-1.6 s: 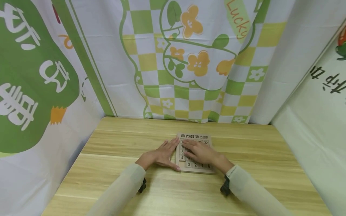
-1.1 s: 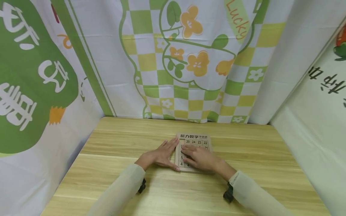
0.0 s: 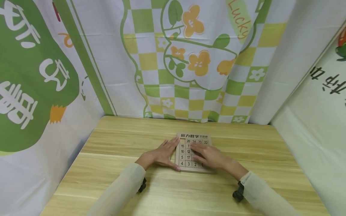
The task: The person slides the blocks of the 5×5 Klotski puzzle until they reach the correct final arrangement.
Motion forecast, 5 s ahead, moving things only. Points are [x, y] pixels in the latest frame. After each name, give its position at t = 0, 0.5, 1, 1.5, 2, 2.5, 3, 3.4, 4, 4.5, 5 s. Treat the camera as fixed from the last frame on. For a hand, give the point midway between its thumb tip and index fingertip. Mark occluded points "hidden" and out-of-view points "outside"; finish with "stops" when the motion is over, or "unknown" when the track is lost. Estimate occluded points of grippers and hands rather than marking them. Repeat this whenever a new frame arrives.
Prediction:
number 6 tile: [209, 166] [209, 166] [209, 166] [209, 166] [209, 166] [209, 166] [209, 166] [209, 165] [208, 159] hidden hidden
right hand: [194, 151] [206, 148] [208, 147] [204, 147] [203, 148] [207, 151] [211, 161] [211, 170] [210, 164] [209, 163] [203, 164]

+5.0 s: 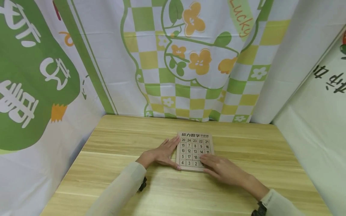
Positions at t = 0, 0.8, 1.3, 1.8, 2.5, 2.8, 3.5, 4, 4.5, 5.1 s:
right hand: [203, 164] [189, 169] [191, 169] [195, 168] [193, 157] [191, 152] [187, 148] [186, 153] [187, 153] [198, 151]

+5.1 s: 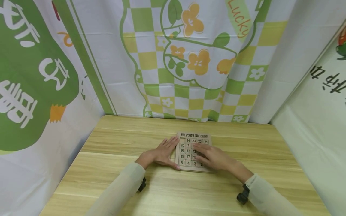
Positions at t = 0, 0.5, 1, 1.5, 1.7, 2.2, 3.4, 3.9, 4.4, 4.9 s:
number 1 tile: [208, 165] [208, 165] [208, 165] [208, 165] [208, 165] [208, 165] [208, 165] [208, 161] [208, 158] [208, 158]
right hand: [197, 151] [207, 148] [209, 147] [203, 147] [203, 147] [206, 150] [212, 171] [211, 168] [210, 164] [205, 165]

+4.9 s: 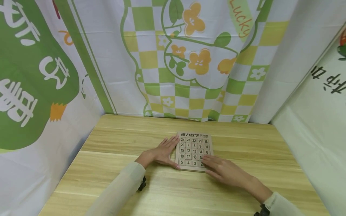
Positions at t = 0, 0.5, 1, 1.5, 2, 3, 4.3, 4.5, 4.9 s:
right hand: [205, 165] [193, 165] [186, 167] [191, 168] [193, 168] [190, 152] [186, 151] stops

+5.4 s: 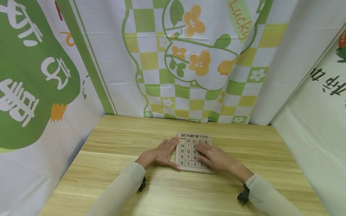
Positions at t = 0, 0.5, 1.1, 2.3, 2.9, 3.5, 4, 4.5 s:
right hand: [198, 150] [209, 148] [208, 148] [209, 151] [212, 160] [211, 171] [211, 169] [210, 166]

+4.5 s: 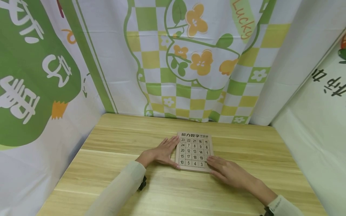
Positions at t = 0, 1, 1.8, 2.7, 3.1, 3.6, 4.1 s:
right hand: [210, 165] [195, 166] [188, 168] [195, 168] [194, 160] [191, 152] [187, 148]

